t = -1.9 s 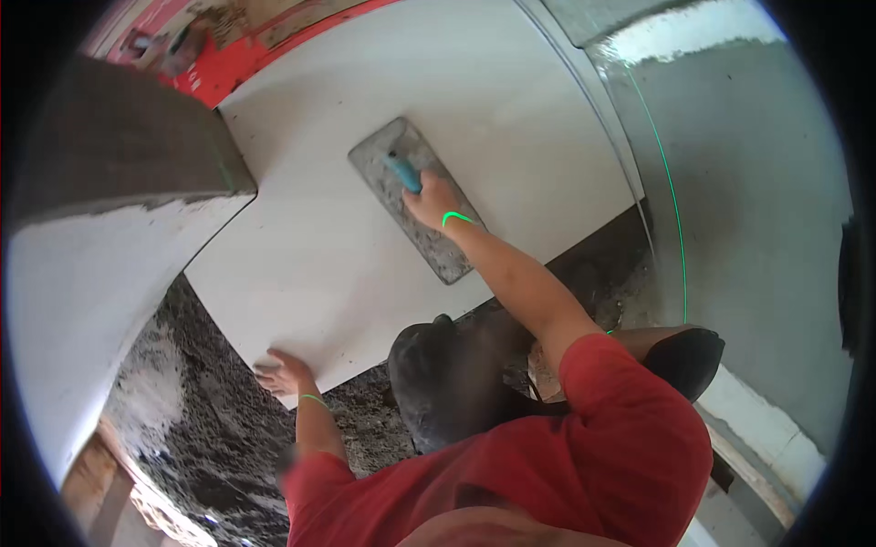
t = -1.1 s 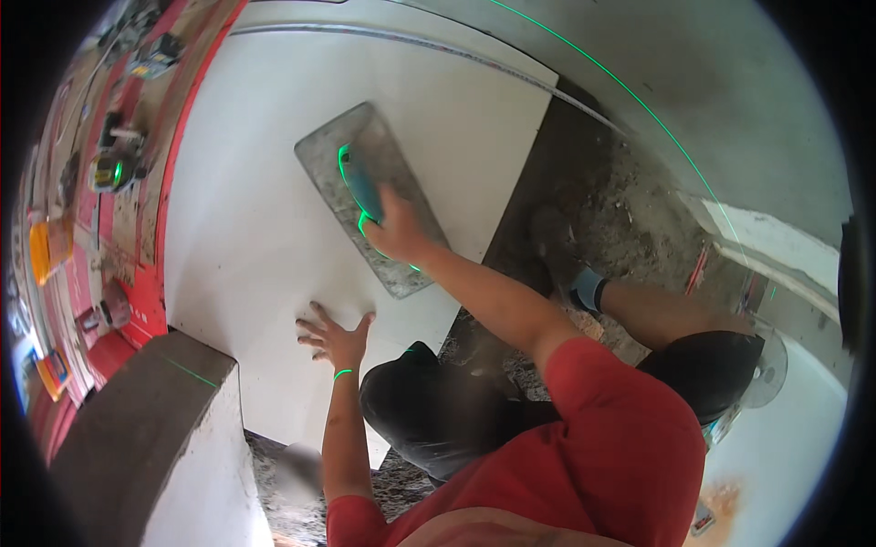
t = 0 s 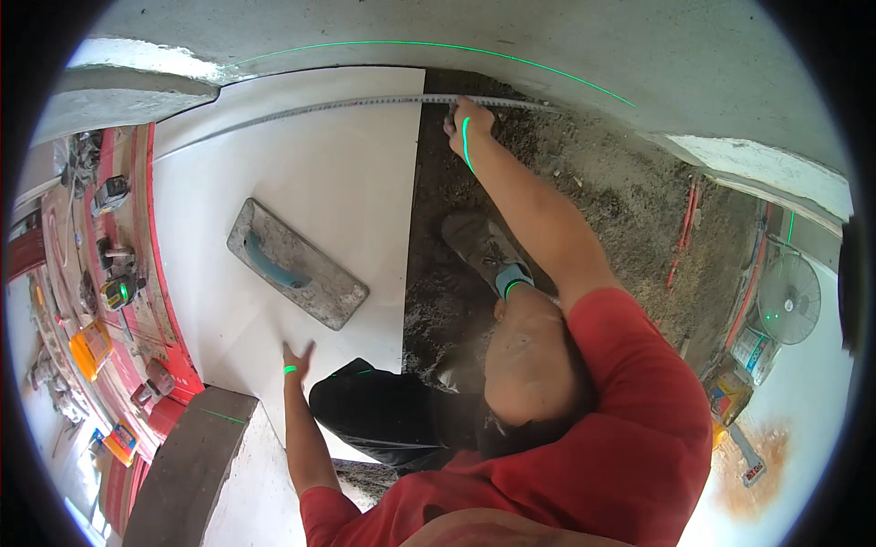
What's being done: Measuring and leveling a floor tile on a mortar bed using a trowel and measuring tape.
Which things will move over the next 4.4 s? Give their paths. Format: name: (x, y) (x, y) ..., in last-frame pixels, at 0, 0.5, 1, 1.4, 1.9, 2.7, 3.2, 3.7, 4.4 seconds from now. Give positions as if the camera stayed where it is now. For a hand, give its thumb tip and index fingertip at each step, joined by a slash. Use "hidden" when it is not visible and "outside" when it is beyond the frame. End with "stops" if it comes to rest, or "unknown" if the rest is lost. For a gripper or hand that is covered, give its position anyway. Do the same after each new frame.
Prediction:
metal measuring tape strip: (363, 101) (393, 265) (386, 256) (383, 252) (379, 258) (383, 425) (400, 438) (389, 440) (389, 439)
left hand: (312, 344)/(283, 334) (317, 323)/(332, 307) (336, 315)/(349, 297) (330, 312)/(343, 295) (335, 299)/(348, 282) (409, 473)/(403, 464) (437, 485)/(435, 476) (413, 447)/(418, 440) (396, 428)/(398, 418)
right hand: (459, 99)/(457, 105) (458, 175)/(462, 184) (443, 159)/(447, 168) (443, 160)/(448, 173) (444, 152)/(452, 159) (531, 421)/(515, 415) (428, 430)/(426, 421) (431, 400)/(409, 390) (480, 410)/(470, 406)

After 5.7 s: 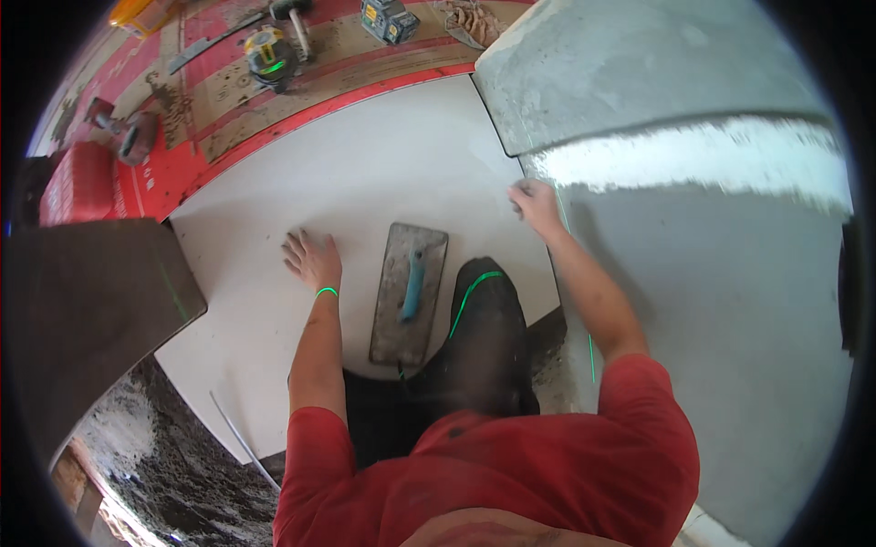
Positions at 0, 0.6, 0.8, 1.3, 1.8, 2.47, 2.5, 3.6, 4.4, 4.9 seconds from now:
small white cross tile spacer: (513, 190) (430, 133) (452, 88) (453, 78) (451, 78) (453, 78) (453, 78) hidden hidden hidden
left hand: (328, 238)/(299, 231) (318, 183)/(282, 197) (317, 186)/(281, 201) (317, 188)/(282, 204) (317, 191)/(280, 206) (319, 192)/(282, 207) (319, 192)/(282, 207) (316, 242)/(278, 233) (354, 477)/(335, 470) (355, 479)/(334, 471)
right hand: (508, 191)/(511, 195) (436, 129)/(436, 130) (451, 90)/(452, 89) (453, 76)/(454, 76) (456, 77)/(457, 76) (455, 78)/(455, 78) (455, 79)/(455, 78) (528, 414)/(530, 406) (495, 451)/(491, 446) (501, 427)/(495, 411)

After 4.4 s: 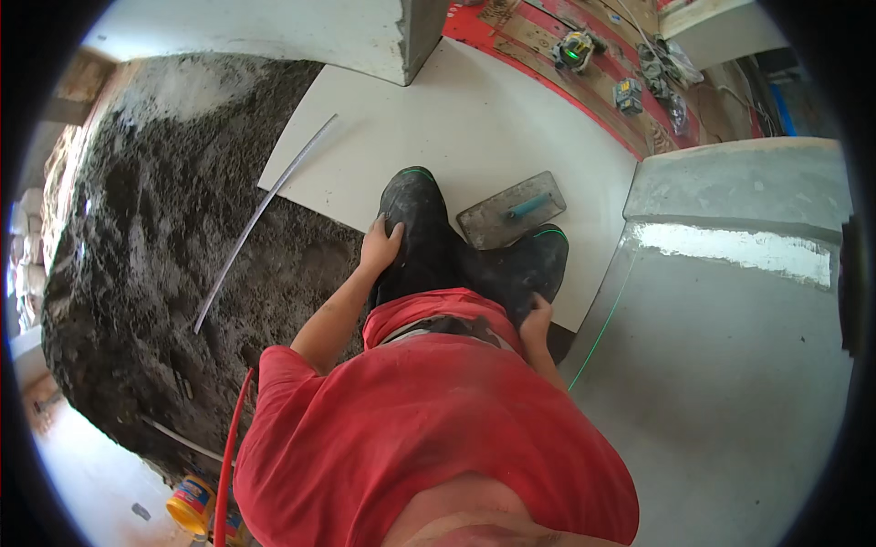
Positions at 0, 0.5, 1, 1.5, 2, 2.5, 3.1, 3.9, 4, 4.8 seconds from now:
small white cross tile spacer: hidden hidden hidden hidden hidden hidden (537, 272) (522, 260) (520, 256) (556, 108)
left hand: (400, 224)/(382, 216) (401, 225)/(382, 214) (400, 226)/(382, 215) (402, 224)/(385, 211) (402, 226)/(385, 218) (428, 222)/(419, 209) (532, 285)/(528, 279) (517, 262)/(513, 267) (517, 257)/(514, 263) (482, 103)/(473, 88)
right hand: (520, 304)/(520, 299) (541, 288)/(543, 279) (531, 294)/(535, 281) (529, 297)/(529, 283) (530, 315)/(532, 298) (563, 327)/(564, 322) (544, 276)/(540, 274) (530, 261)/(523, 266) (529, 256)/(523, 262) (558, 108)/(556, 109)

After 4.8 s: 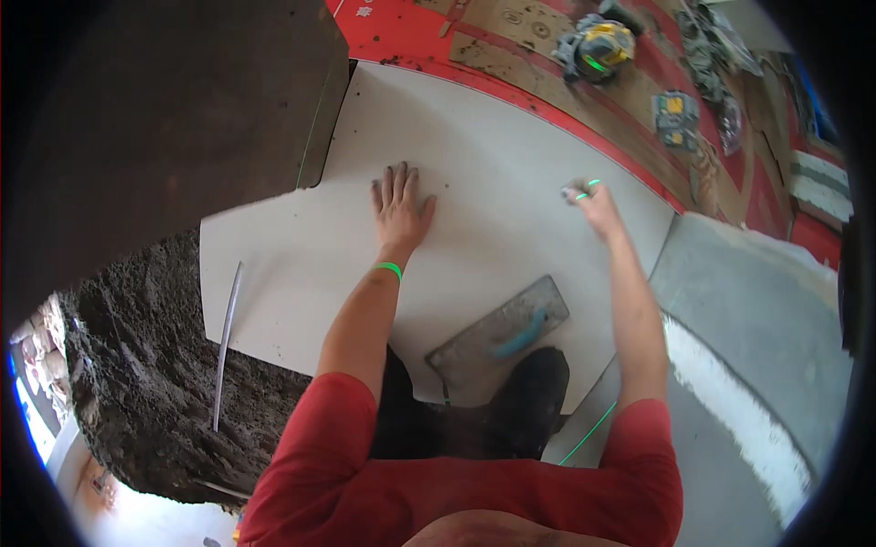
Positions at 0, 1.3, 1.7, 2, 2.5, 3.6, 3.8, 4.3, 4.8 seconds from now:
gray float trowel with blue handle: (498, 338) (498, 338) (498, 338) (498, 338) (498, 338) (498, 338) (495, 333) (462, 298) (393, 296)
small white cross tile spacer: (565, 194) hidden (379, 45) (384, 58) hidden hidden hidden hidden hidden
left hand: (436, 205)/(417, 175) (429, 208)/(413, 176) (429, 209)/(413, 178) (431, 211)/(415, 180) (429, 213)/(412, 180) (433, 207)/(417, 174) (426, 211)/(406, 176) (331, 328)/(303, 305) (327, 336)/(300, 315)
right hand: (568, 195)/(565, 193) (379, 51)/(378, 54) (382, 42)/(383, 43) (391, 64)/(393, 61) (390, 66)/(388, 65) (569, 302)/(595, 291) (515, 338)/(524, 335) (445, 289)/(460, 289) (381, 313)/(402, 302)

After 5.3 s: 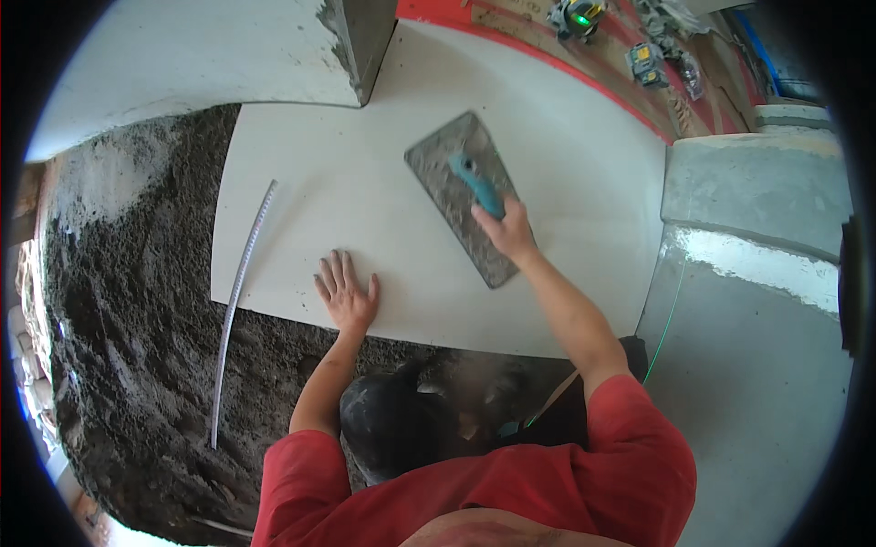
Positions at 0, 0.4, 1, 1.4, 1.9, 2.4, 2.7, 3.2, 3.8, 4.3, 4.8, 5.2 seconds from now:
gray float trowel with blue handle: (471, 197) (460, 195) (500, 249) (521, 201) (517, 175) stops
right hand: (476, 218)/(488, 217) (462, 225)/(472, 219) (493, 249)/(504, 248) (513, 198)/(525, 203) (457, 23)/(448, 15) (435, 18)/(432, 17) (436, 15)/(435, 16) (436, 18)/(437, 19) (445, 21)/(443, 21) (436, 21)/(435, 23) (451, 13)/(450, 14) (441, 17)/(438, 18)

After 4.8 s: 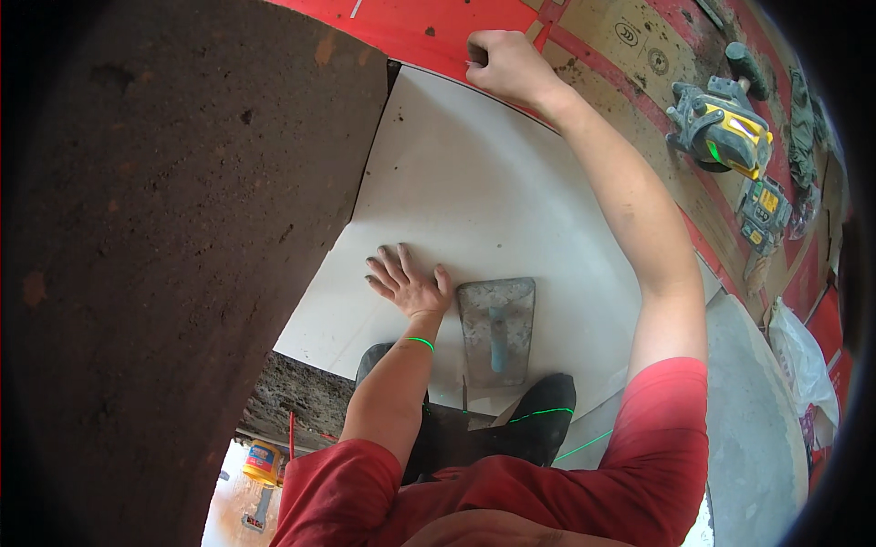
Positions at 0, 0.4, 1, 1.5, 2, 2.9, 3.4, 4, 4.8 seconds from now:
gray float trowel with blue handle: (495, 332) (495, 332) (495, 332) (495, 332) (495, 332) (495, 332) (492, 332) (543, 397) (585, 397)
right hand: (476, 67)/(477, 63) (456, 75)/(452, 72) (455, 80)/(446, 81) (451, 75)/(443, 76) (448, 82)/(436, 79) (449, 86)/(446, 75) (476, 346)/(494, 338) (547, 393)/(554, 392) (579, 405)/(586, 401)

